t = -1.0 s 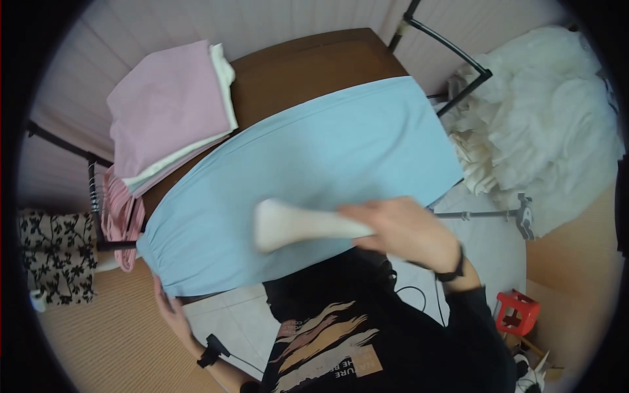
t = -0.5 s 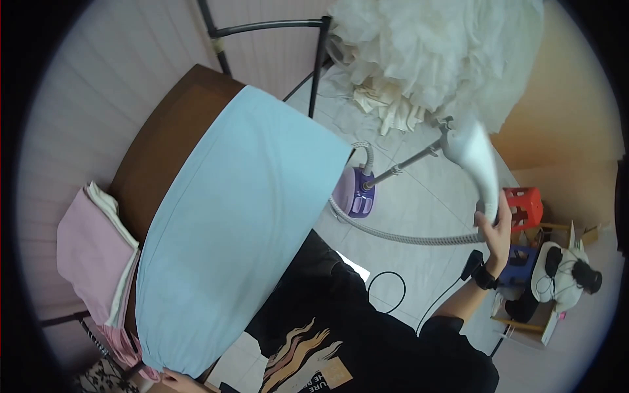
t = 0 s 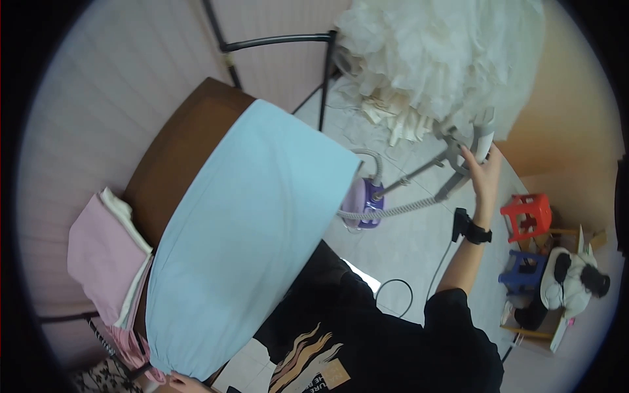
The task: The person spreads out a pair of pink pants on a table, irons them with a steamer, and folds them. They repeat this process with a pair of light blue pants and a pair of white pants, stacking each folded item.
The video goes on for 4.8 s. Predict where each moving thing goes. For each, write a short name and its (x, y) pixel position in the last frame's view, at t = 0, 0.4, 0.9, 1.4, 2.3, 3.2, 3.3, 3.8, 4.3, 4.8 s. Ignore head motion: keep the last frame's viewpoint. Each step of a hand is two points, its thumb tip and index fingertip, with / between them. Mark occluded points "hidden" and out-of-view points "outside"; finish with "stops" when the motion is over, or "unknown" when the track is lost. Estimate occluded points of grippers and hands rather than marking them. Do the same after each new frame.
light blue pants: (241, 231) (241, 231) (235, 262) (242, 267) (219, 255) (253, 223) (255, 222) (239, 213) (237, 220) (226, 219)
left hand: (170, 371)/(172, 373) (175, 377)/(174, 381) (168, 372)/(164, 372) outside (204, 324)/(175, 286) (196, 291)/(189, 274) (197, 296)/(188, 282) (244, 327)/(222, 313) (228, 326)/(207, 316) (261, 324)/(234, 294)
right hand: (464, 149)/(481, 146) (452, 142)/(497, 135) (286, 172)/(270, 144) (265, 214)/(244, 188) (300, 177)/(268, 166) (303, 148)/(309, 124) (295, 150)/(300, 123) (195, 134)/(181, 123) (283, 168)/(283, 166) (292, 220)/(289, 182)

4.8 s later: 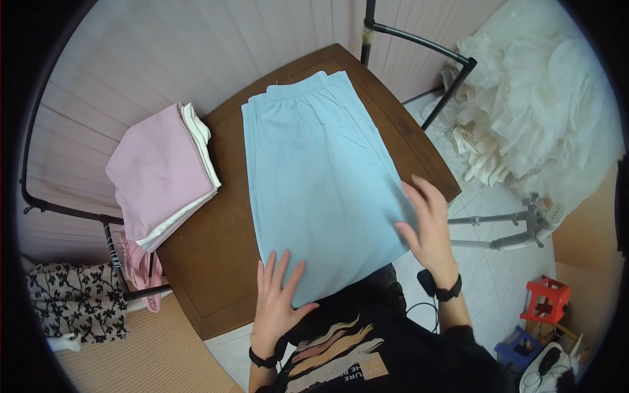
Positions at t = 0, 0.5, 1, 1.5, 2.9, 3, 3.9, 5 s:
light blue pants: (322, 189) (309, 166) (321, 172) (325, 177) (320, 178) (321, 182) (319, 240) (324, 244)
left hand: (312, 304)/(303, 266) (323, 270)/(303, 226) (276, 280)/(269, 276) (285, 278)/(278, 284) (306, 298)/(296, 284) (303, 299)/(295, 289) (224, 296)/(218, 296) (286, 320)/(278, 328)
right hand: (402, 220)/(419, 186) (339, 150)/(330, 123) (454, 212)/(457, 203) (437, 203)/(436, 198) (427, 236)/(415, 217) (431, 240)/(420, 226) (470, 207)/(469, 203) (396, 268)/(398, 268)

